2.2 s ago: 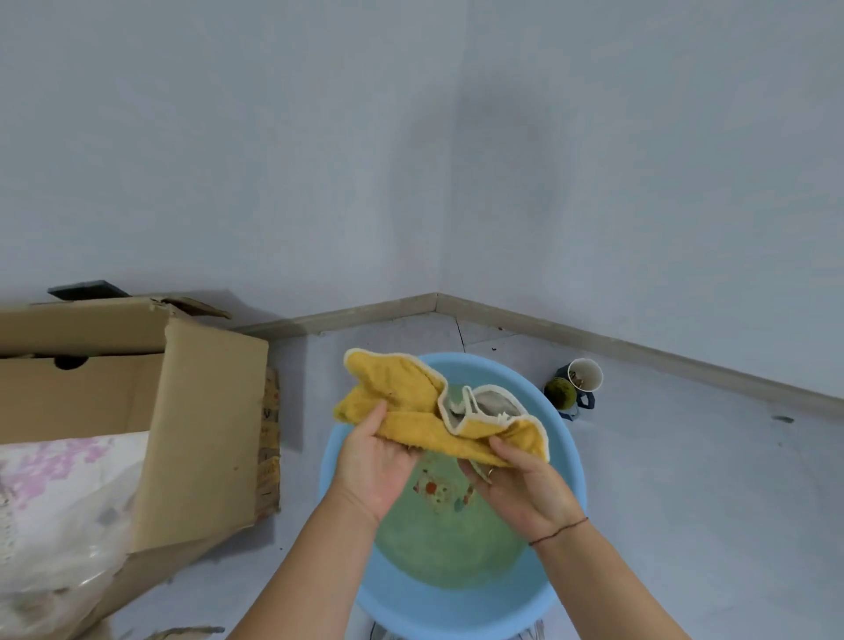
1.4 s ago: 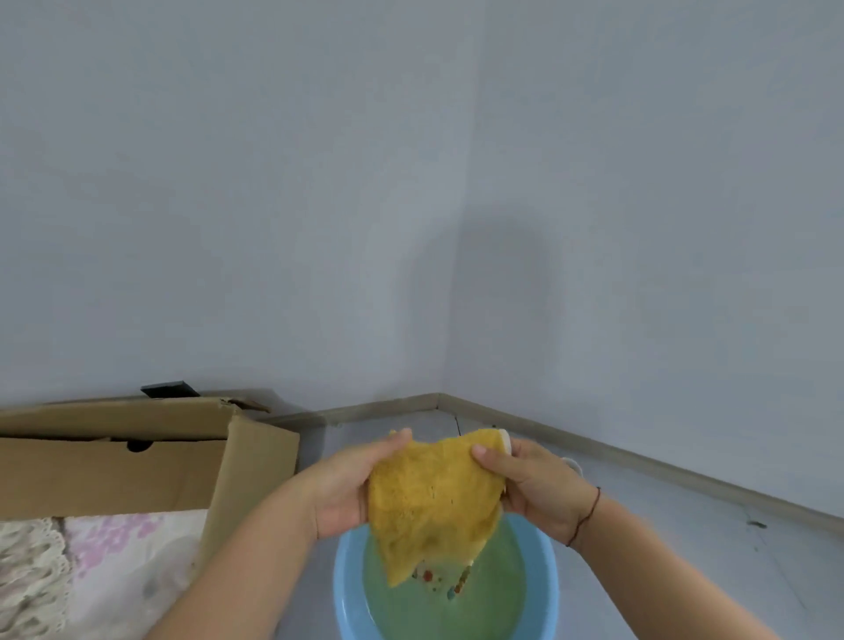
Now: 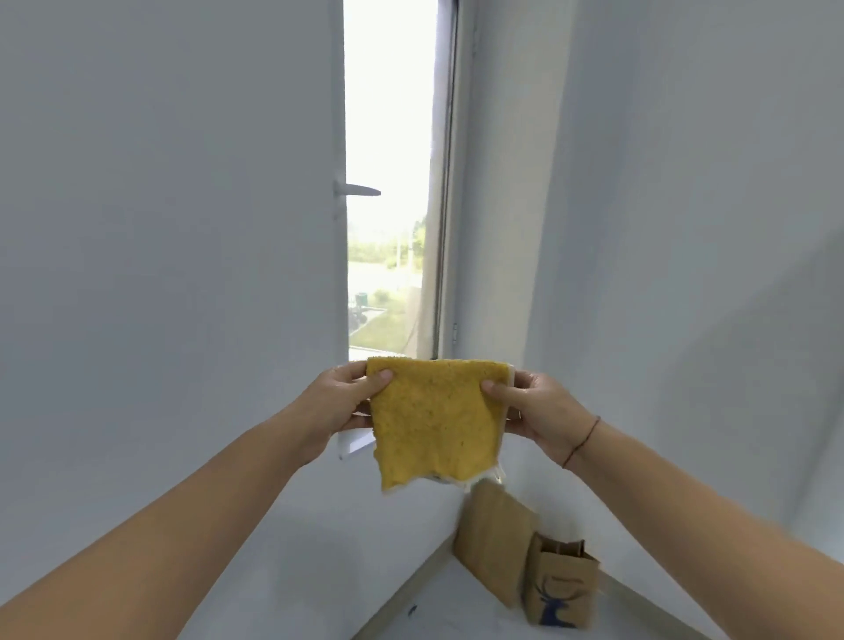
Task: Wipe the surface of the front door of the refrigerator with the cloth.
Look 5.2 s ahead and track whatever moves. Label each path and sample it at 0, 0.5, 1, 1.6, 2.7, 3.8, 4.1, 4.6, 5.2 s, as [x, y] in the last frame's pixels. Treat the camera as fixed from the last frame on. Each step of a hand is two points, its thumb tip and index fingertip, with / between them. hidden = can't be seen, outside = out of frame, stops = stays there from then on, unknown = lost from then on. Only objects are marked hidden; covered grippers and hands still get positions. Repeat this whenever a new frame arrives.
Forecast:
yellow cloth with white trim: [438, 418] outside outside outside outside hidden hidden hidden outside
left hand: [393, 371]/[401, 373] outside outside outside outside outside outside outside outside
right hand: [482, 382]/[476, 377] outside outside outside outside unknown

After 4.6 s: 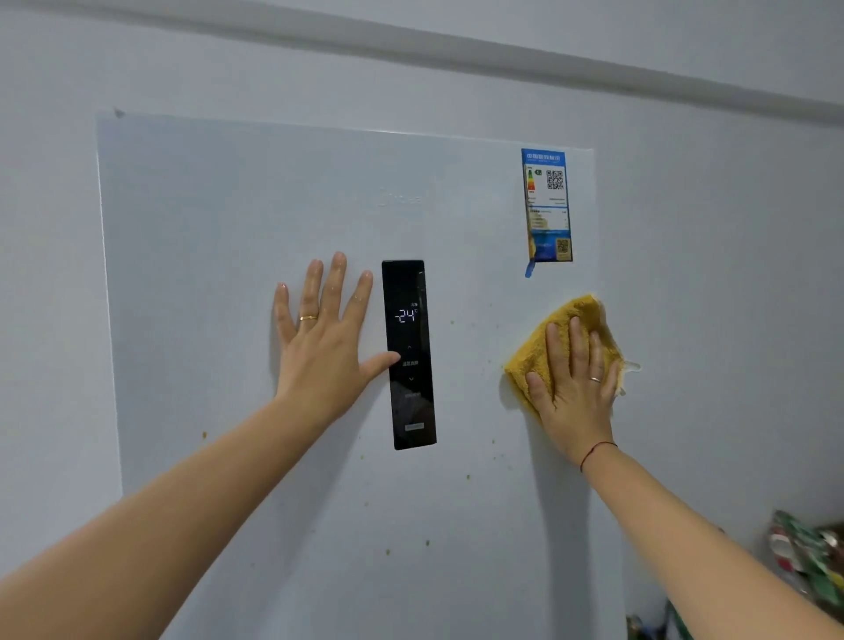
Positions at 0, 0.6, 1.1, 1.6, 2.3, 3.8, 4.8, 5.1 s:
yellow cloth with white trim: [567, 359] [535, 407] [466, 265] [425, 482] [359, 276] [223, 489] outside outside
left hand: [395, 347]/[364, 267] [339, 448]/[318, 365] [329, 458]/[311, 379] [319, 472]/[304, 399] [264, 497]/[240, 418] [133, 605]/[128, 522] outside/[123, 597] outside/[158, 606]
right hand: [535, 369]/[554, 324] [497, 412]/[526, 367] [425, 277]/[452, 228] [383, 516]/[393, 454] [314, 315]/[322, 251] [174, 543]/[168, 472] outside/[148, 632] outside

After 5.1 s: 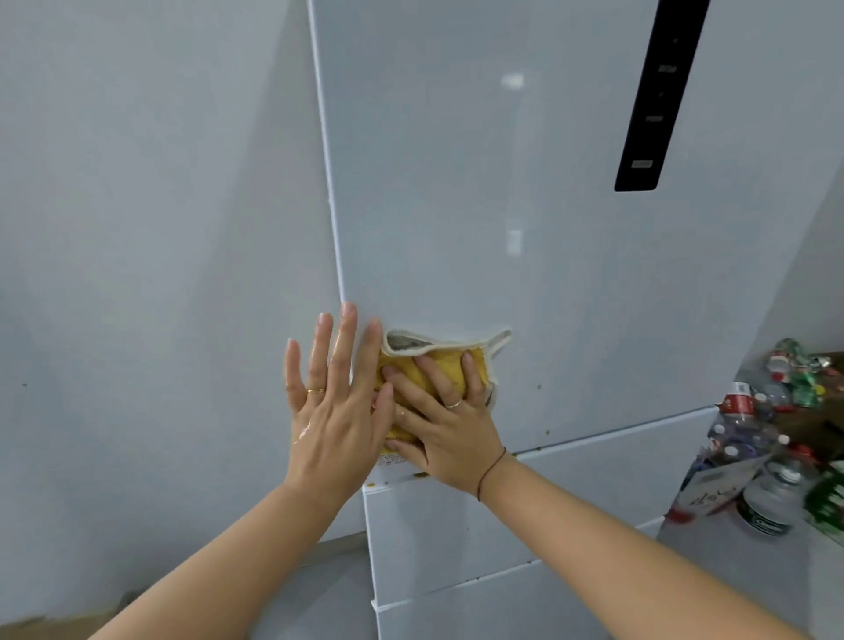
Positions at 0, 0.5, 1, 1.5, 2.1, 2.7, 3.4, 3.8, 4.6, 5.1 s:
yellow cloth with white trim: [433, 385] [583, 327] [696, 307] [760, 317] [703, 405] [526, 424] [398, 501] [402, 505] [604, 456] [691, 438]
left hand: [382, 377]/[370, 318] [436, 390]/[412, 313] [494, 395]/[511, 304] [523, 386]/[538, 298] [513, 390]/[521, 319] [401, 419]/[403, 363] [353, 440]/[389, 376] [362, 439]/[388, 374] [434, 444]/[455, 379] [491, 437]/[493, 384]
right hand: [384, 424]/[374, 375] [535, 357]/[550, 305] [642, 336]/[672, 282] [718, 330]/[758, 284] [671, 402]/[703, 370] [485, 442]/[511, 396] [360, 507]/[344, 500] [393, 516]/[373, 486] [592, 462]/[578, 440] [681, 447]/[689, 415]

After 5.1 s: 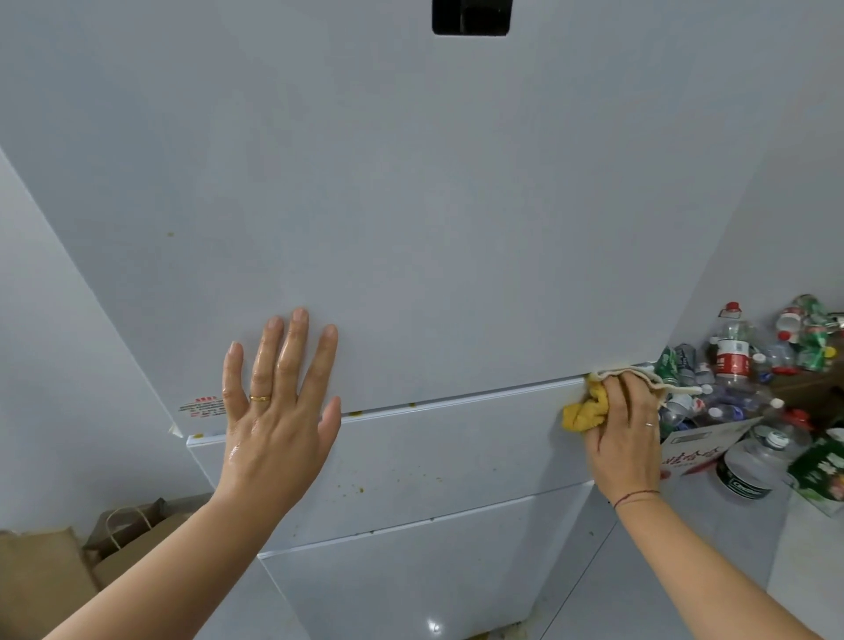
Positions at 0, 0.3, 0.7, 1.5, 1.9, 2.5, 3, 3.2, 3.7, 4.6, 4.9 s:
yellow cloth with white trim: [609, 399] [587, 399] [496, 417] [454, 438] [391, 455] [280, 495] [300, 522] [330, 516] [453, 483] [577, 486] [520, 509]
left hand: [329, 388]/[320, 324] [311, 414]/[296, 358] [290, 442]/[262, 400] [286, 456]/[259, 406] [277, 477]/[226, 448] [209, 497]/[210, 464] [248, 516]/[208, 489] [303, 536]/[280, 492] [347, 529]/[314, 480] [409, 516]/[395, 468] [406, 514]/[396, 470]
right hand: [597, 408]/[610, 372] [558, 398]/[608, 371] [460, 421]/[511, 383] [408, 440]/[452, 395] [340, 461]/[377, 416] [240, 521]/[224, 493] [261, 557]/[251, 530] [293, 540]/[286, 515] [410, 497]/[430, 455] [554, 487]/[593, 461] [497, 505]/[537, 482]

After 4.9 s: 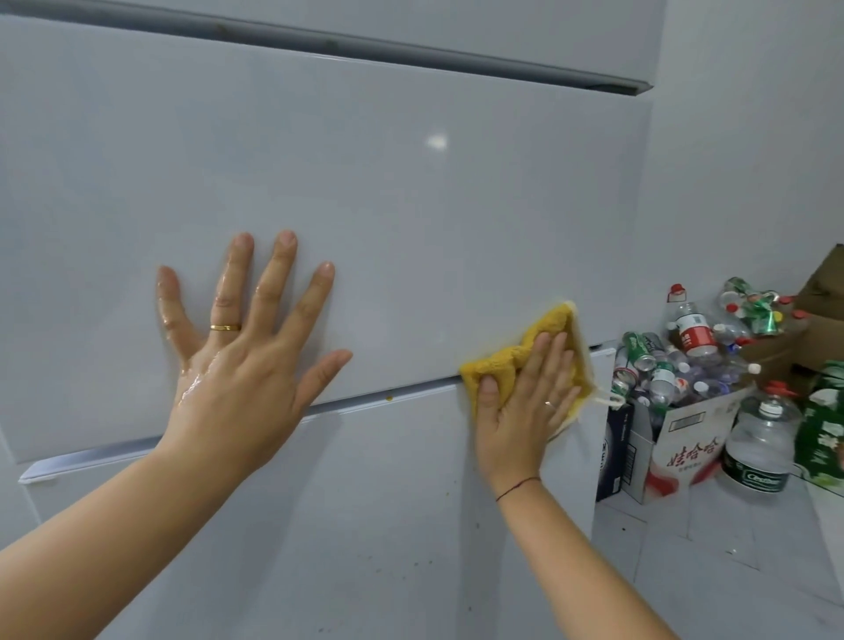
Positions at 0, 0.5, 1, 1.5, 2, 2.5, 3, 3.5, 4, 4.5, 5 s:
yellow cloth with white trim: [530, 373] [359, 420] [205, 460] [162, 527] [209, 482] [442, 429] [531, 410] [558, 479] [525, 538] [319, 590] outside
left hand: [343, 349]/[320, 269] [261, 388]/[244, 314] [110, 461]/[91, 384] [77, 548]/[28, 470] [92, 562]/[19, 489] [142, 535]/[22, 492] [383, 508]/[360, 443] [407, 493]/[389, 432] [381, 510]/[364, 454] [214, 598]/[209, 545] [171, 639]/[164, 586]
right hand: [495, 367]/[546, 333] [298, 440]/[355, 372] [109, 518]/[136, 433] [77, 596]/[73, 524] [134, 531]/[158, 445] [400, 454]/[429, 389] [493, 423]/[526, 362] [525, 485]/[560, 434] [496, 540]/[537, 498] [263, 617]/[293, 553] outside

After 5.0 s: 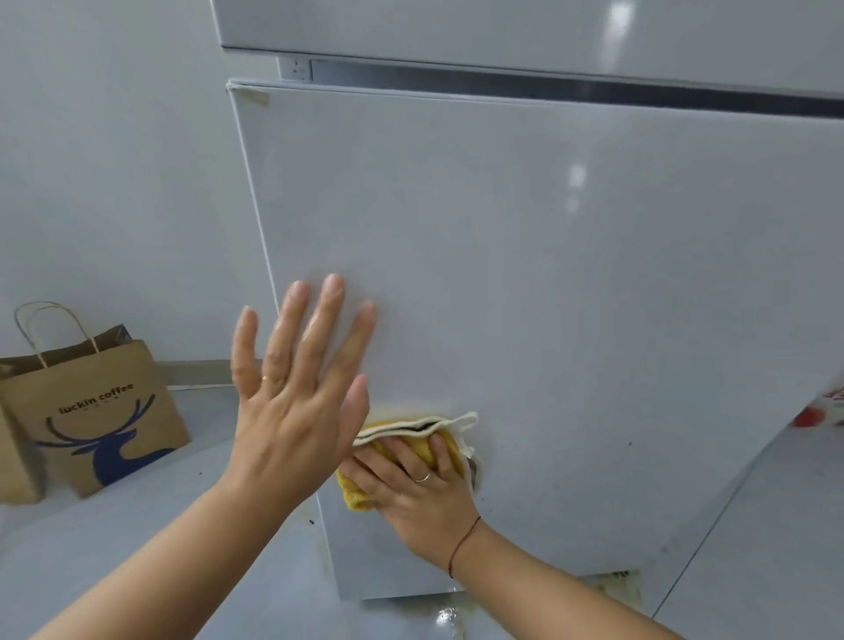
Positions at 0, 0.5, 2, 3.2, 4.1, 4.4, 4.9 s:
yellow cloth with white trim: [406, 458] [402, 378] [525, 441] [600, 491] [682, 477] [643, 530] [602, 554]
left hand: [349, 362]/[357, 296] [324, 400]/[278, 331] [454, 498]/[430, 444] [492, 516]/[517, 471] [528, 504]/[571, 478] [524, 514]/[571, 484] [480, 525]/[526, 492]
right hand: [381, 472]/[348, 440] [341, 407]/[336, 350] [473, 468]/[484, 425] [557, 500]/[601, 474] [670, 471]/[710, 457] [655, 523]/[678, 522] [623, 549]/[635, 564]

